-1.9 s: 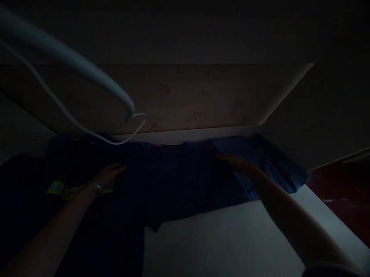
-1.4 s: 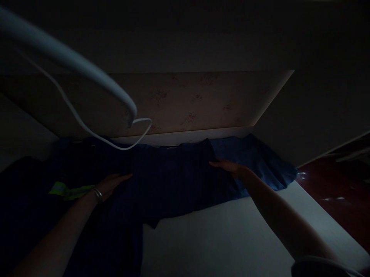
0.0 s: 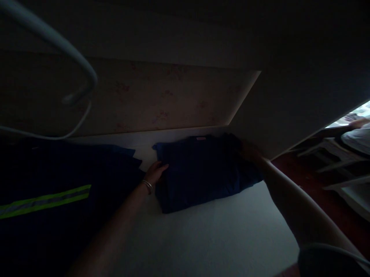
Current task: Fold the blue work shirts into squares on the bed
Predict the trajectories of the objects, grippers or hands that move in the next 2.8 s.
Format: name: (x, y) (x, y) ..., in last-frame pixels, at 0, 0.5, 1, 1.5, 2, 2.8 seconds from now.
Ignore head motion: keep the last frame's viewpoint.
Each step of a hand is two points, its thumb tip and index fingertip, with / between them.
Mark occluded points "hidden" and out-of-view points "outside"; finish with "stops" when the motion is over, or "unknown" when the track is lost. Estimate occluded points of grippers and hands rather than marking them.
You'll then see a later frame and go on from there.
blue work shirt with reflective stripe: (43, 231) (43, 231) (43, 231) (43, 231) outside outside
left hand: (169, 164)/(165, 161) (162, 152)/(162, 154) (176, 202)/(173, 187) (3, 200)/(11, 191) outside outside
right hand: (236, 149)/(239, 140) (236, 148)/(234, 143) (211, 157)/(211, 152) (155, 177)/(154, 173) (83, 163)/(93, 153) (67, 159)/(71, 156)

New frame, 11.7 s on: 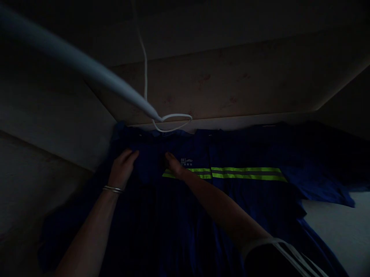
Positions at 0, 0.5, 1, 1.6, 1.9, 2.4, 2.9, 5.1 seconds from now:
blue work shirt with reflective stripe: (208, 212) (211, 213) (212, 212) (215, 213) (215, 212) (212, 209) (212, 208) (236, 211)
left hand: (139, 153)/(140, 153) (194, 178)/(198, 176) (176, 176)/(168, 173) (181, 187)/(183, 187) (197, 193)/(193, 193) (172, 163)/(165, 166) (177, 157)/(173, 152) (241, 153)/(251, 151)
right hand: (164, 153)/(161, 151) (184, 165)/(184, 165) (198, 155)/(196, 150) (205, 157)/(193, 153) (209, 161)/(196, 160) (207, 163)/(194, 162) (207, 168)/(196, 163) (267, 159)/(253, 155)

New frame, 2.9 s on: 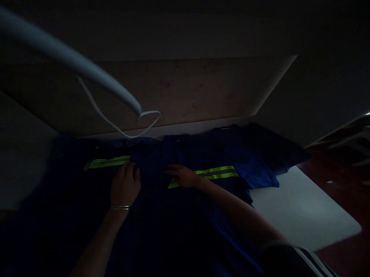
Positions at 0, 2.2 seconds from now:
blue work shirt with reflective stripe: (184, 215) (204, 213)
left hand: (140, 171)/(136, 164) (202, 158)/(211, 155)
right hand: (175, 176)/(164, 173) (221, 162)/(212, 158)

